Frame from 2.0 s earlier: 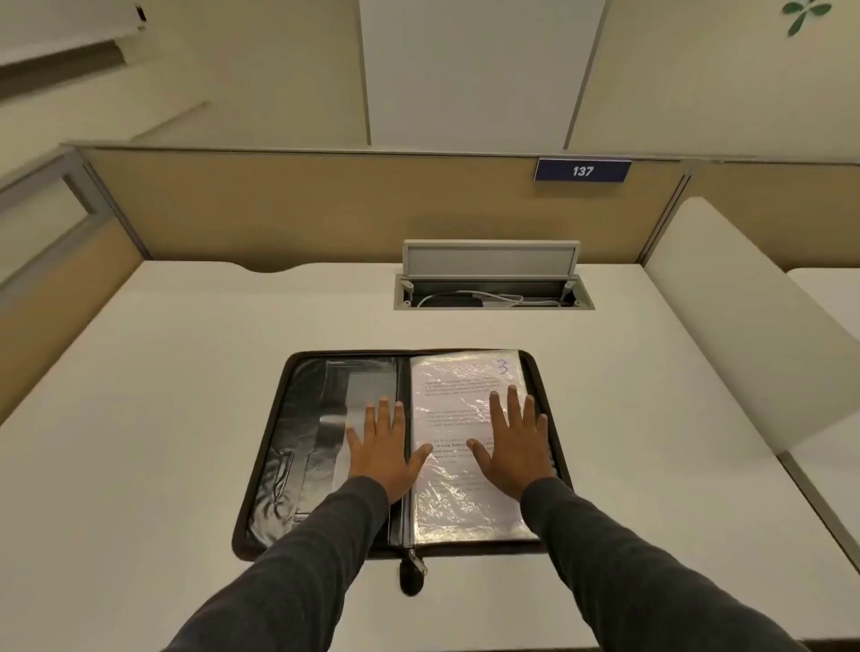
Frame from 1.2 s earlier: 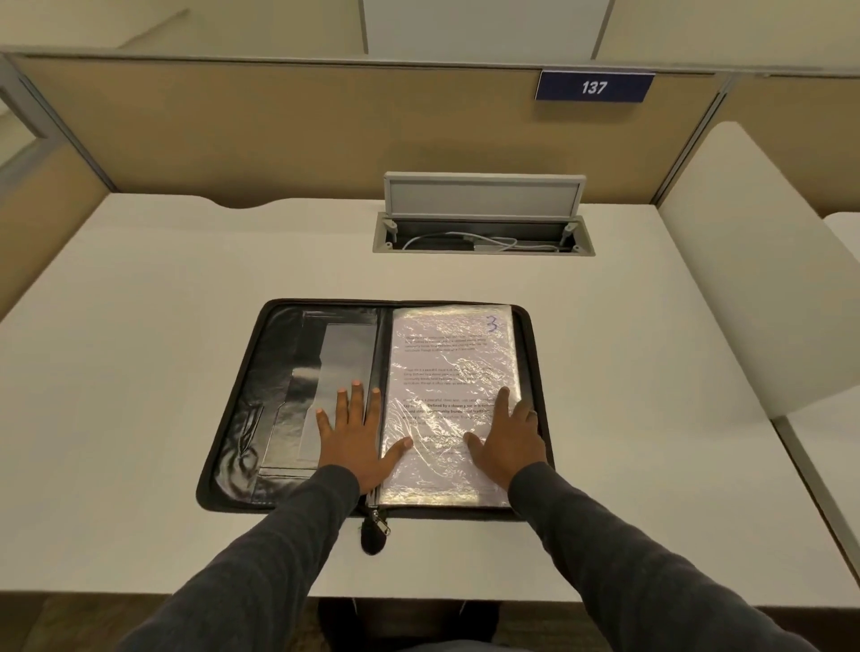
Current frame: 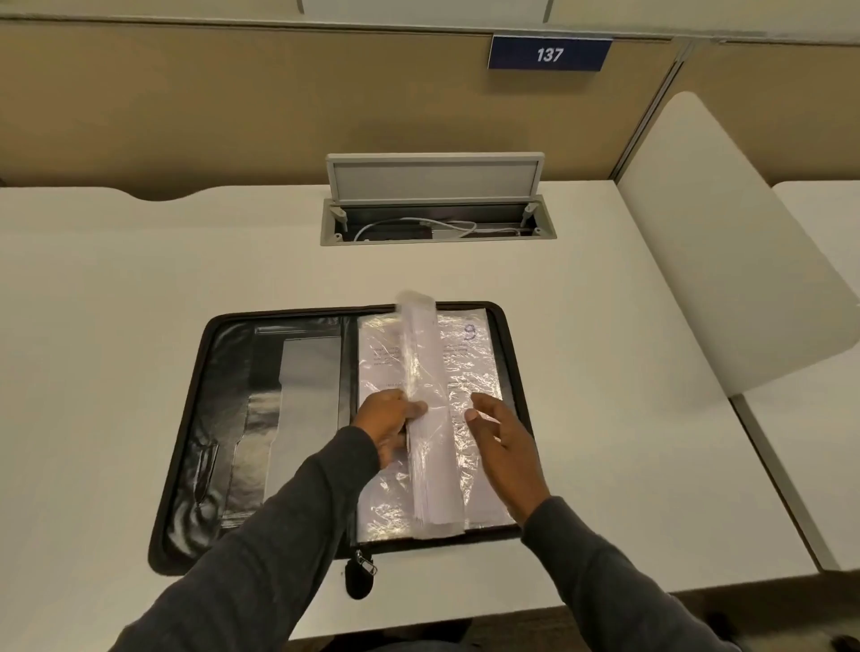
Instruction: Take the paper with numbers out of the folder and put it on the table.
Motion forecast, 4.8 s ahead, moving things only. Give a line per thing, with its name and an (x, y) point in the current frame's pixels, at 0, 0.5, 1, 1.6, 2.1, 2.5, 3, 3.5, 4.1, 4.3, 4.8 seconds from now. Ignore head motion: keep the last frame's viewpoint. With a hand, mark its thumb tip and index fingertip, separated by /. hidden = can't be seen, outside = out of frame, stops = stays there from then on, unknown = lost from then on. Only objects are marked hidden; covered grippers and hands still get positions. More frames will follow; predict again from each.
paper numbered 3: (403, 410) (394, 410) (399, 413) (387, 408) (397, 405) (399, 406) (398, 403) (385, 394) (386, 401) (391, 404) (438, 416)
paper numbered 2: hidden (470, 411) (452, 399) hidden hidden hidden hidden hidden hidden hidden hidden
clear plastic sleeve: (410, 414) (403, 413) (408, 413) (393, 413) (405, 412) (410, 413) (409, 409) (391, 410) (394, 410) (404, 410) (438, 416)
clear plastic sleeve: hidden (470, 413) (452, 403) hidden hidden hidden hidden hidden hidden hidden hidden
left hand: (427, 411)/(426, 406) (409, 382)/(417, 395) (432, 374)/(427, 360) (400, 392)/(380, 345) (437, 402)/(447, 397) (439, 409)/(448, 376) (458, 384)/(455, 395) (438, 381)/(419, 402) (396, 368)/(419, 395) (398, 357)/(424, 397) (422, 359)/(450, 410)
right hand: (470, 413)/(470, 394) (510, 412)/(501, 425) (452, 428)/(449, 407) (479, 427)/(485, 416) (480, 425)/(483, 420) (485, 428)/(504, 415) (458, 420)/(462, 416) (503, 401)/(491, 417) (514, 404)/(505, 414) (509, 404)/(502, 419) (507, 399)/(498, 410)

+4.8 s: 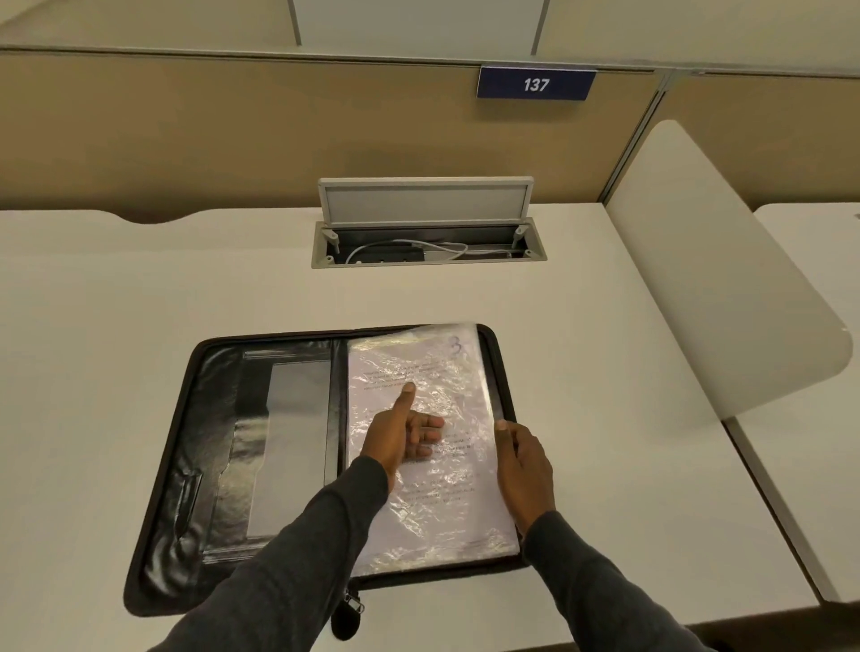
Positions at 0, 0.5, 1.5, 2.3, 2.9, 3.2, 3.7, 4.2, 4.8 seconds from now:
paper numbered 3: (430, 444) (430, 444) (423, 435) (425, 438) (413, 370) (399, 309) (288, 203) (26, 372) (34, 483)
left hand: (411, 385)/(439, 438) (410, 354)/(407, 317) (416, 326)/(412, 328) (420, 352)/(414, 341) (407, 297)/(404, 295) (373, 235)/(379, 243) (210, 146)/(229, 149) (2, 261)/(15, 258) (42, 383)/(58, 365)
right hand: (497, 426)/(489, 436) (482, 433)/(493, 422) (474, 425)/(487, 412) (485, 423)/(487, 424) (483, 432)/(481, 439) (483, 436)/(477, 439) (451, 426)/(483, 396) (345, 456)/(379, 415) (328, 466)/(371, 421)

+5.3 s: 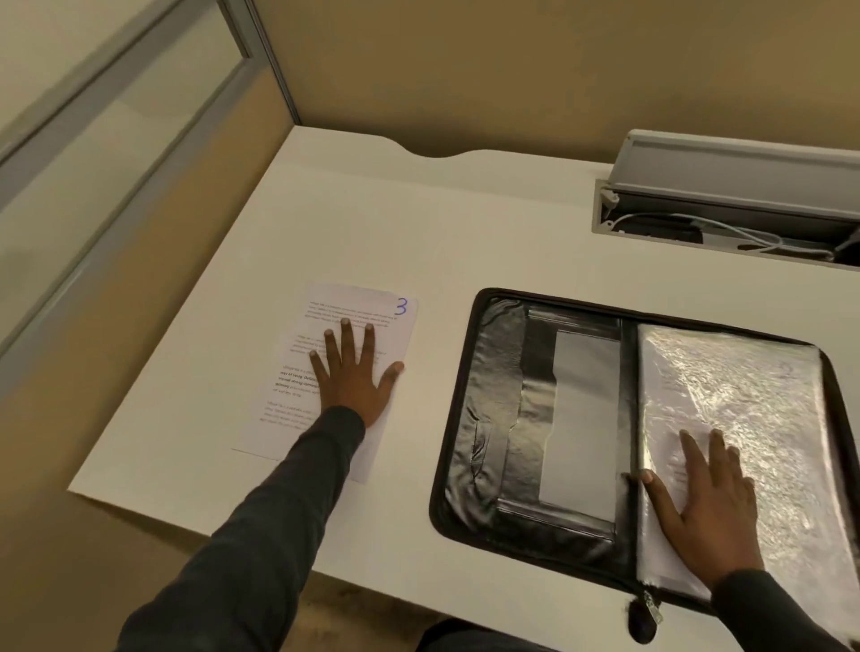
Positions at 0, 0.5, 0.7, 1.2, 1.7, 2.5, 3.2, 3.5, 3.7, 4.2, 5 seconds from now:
paper numbered 2: hidden hidden hidden (759, 477) (759, 477) (751, 469) (762, 461) (756, 458) (757, 460) (754, 462) (758, 323)
clear plastic sleeve: (739, 464) (739, 464) (739, 464) (661, 424) (573, 443) (655, 434) stops
clear plastic sleeve: hidden hidden hidden (758, 481) (758, 481) (741, 470) (746, 467) (739, 464) (739, 465) (735, 467) (715, 468)
left hand: (395, 362)/(363, 325) (438, 363)/(399, 326) (555, 415)/(512, 365) (723, 435)/(685, 440) (540, 396)/(534, 398) (697, 383)/(678, 364) (758, 335)/(755, 341) (762, 331)/(761, 331) (765, 332)/(765, 332) (773, 332)/(762, 341) (778, 250)/(742, 267)
right hand: (650, 474)/(685, 438) (690, 525)/(730, 488) (708, 531)/(741, 488) (681, 556)/(636, 508) (789, 462)/(780, 445) (833, 401)/(834, 416) (846, 406)/(842, 410) (831, 410)/(820, 418) (831, 408)/(819, 419) (845, 413)/(831, 416) (816, 440)/(808, 444)

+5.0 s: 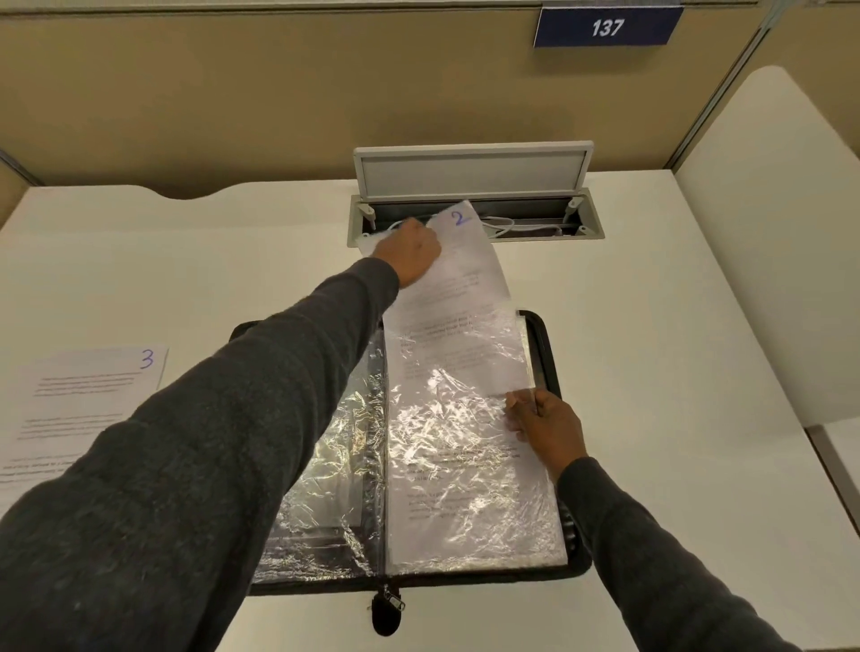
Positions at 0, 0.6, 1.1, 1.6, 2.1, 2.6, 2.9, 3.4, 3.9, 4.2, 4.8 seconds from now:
paper numbered 2: (446, 309) (278, 200) outside (77, 454) (106, 467) (81, 462) stops
paper numbered 1: hidden hidden (457, 434) (457, 434) (457, 434) (457, 434) (457, 434) (468, 442) (475, 441) stops
clear plastic sleeve: (468, 441) (456, 443) (303, 445) stops
clear plastic sleeve: hidden hidden (457, 436) (457, 436) (457, 436) (457, 436) (457, 436) (468, 444) stops
left hand: (437, 244)/(429, 262) (223, 168)/(226, 168) outside (113, 338)/(86, 352) (144, 365)/(121, 365) (365, 418)/(358, 376) (423, 440)/(412, 390) (451, 394)/(436, 365) (462, 333)/(458, 333) (456, 323)/(461, 327) (466, 347)/(454, 357)
right hand: (514, 398)/(508, 403) (472, 395)/(465, 398) (239, 413)/(238, 422) (211, 456)/(225, 429) (241, 513)/(269, 447) (400, 435)/(441, 394) (476, 418)/(529, 393) (521, 375)/(529, 379) (530, 377)/(529, 376) (519, 386)/(525, 384) (522, 388)/(523, 389)

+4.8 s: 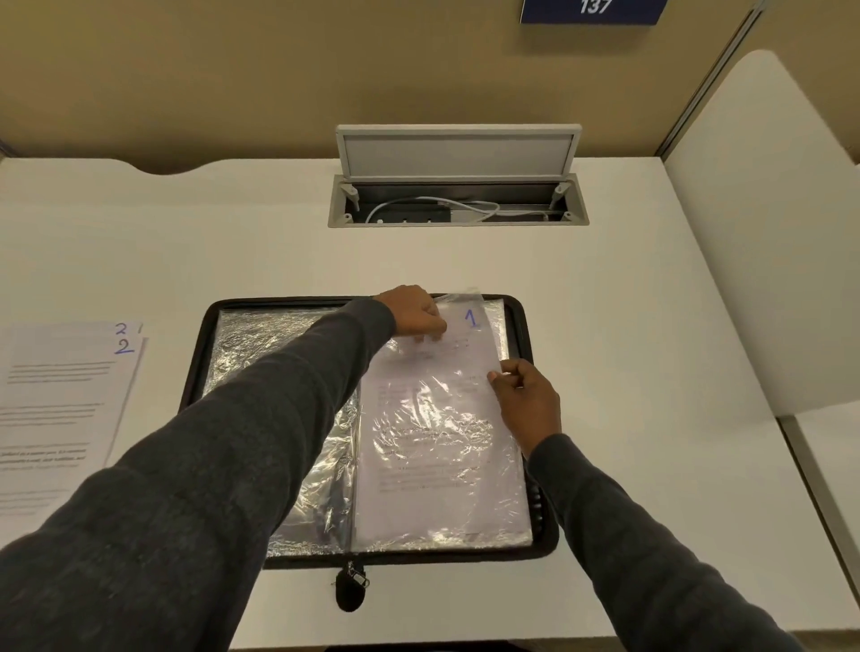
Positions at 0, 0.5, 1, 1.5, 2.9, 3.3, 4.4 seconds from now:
paper numbered 1: (441, 417) (415, 273) (244, 161) outside (24, 458) (39, 439) (39, 439)
clear plastic sleeve: (441, 423) (439, 427) (419, 425) (243, 429) (274, 425) stops
left hand: (440, 329)/(428, 338) (398, 234)/(390, 208) (206, 152)/(196, 124) outside (154, 374)/(130, 355) (298, 387)/(281, 361) (464, 437)/(453, 399)
right hand: (495, 371)/(496, 372) (497, 391)/(488, 389) (423, 373)/(418, 383) (188, 430)/(200, 429) (254, 448)/(274, 416) (387, 415)/(416, 384) (501, 392)/(511, 380)

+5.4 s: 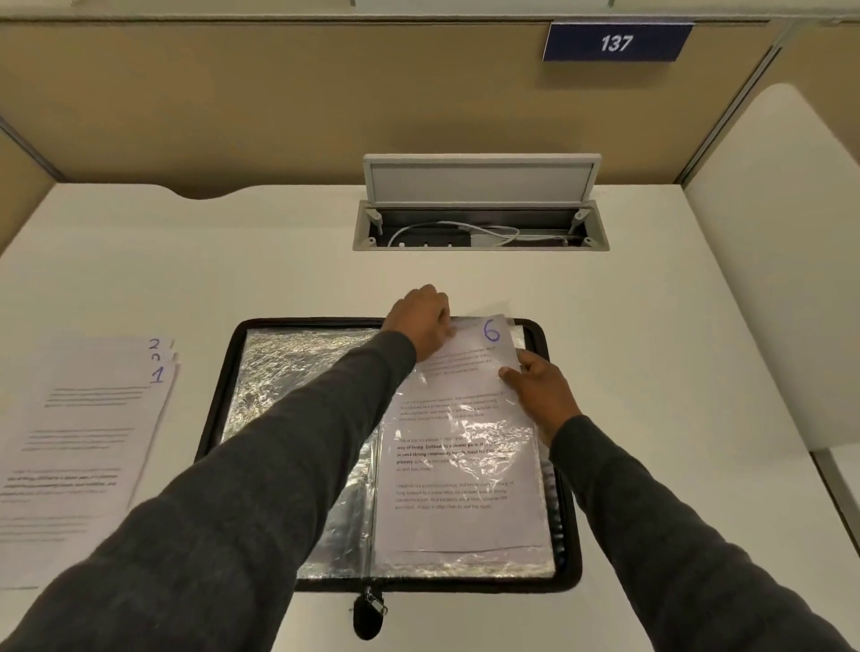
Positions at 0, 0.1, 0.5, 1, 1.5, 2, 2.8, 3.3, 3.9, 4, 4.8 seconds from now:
paper numbered 6: (457, 433) (458, 432) (461, 434) (462, 439) (442, 313) (267, 197) (8, 419) (93, 470) (80, 434) stops
clear plastic sleeve: (457, 441) (458, 440) (461, 441) (462, 445) (463, 449) (414, 434) (297, 446) stops
left hand: (449, 327)/(442, 324) (445, 324)/(441, 327) (446, 319)/(445, 320) (456, 340)/(451, 348) (413, 241)/(416, 247) (230, 116)/(222, 126) (46, 266)/(11, 288) (152, 383)/(121, 384) (244, 358)/(224, 339) (289, 361)/(276, 339) (457, 353)/(457, 325)
right hand: (502, 371)/(493, 354) (506, 371)/(494, 356) (508, 372)/(498, 367) (509, 375)/(501, 367) (502, 395)/(500, 396) (390, 384)/(390, 392) (196, 469)/(212, 460) (294, 451)/(309, 425) (479, 435)/(514, 412) (495, 426)/(529, 405) (523, 398)/(527, 398)

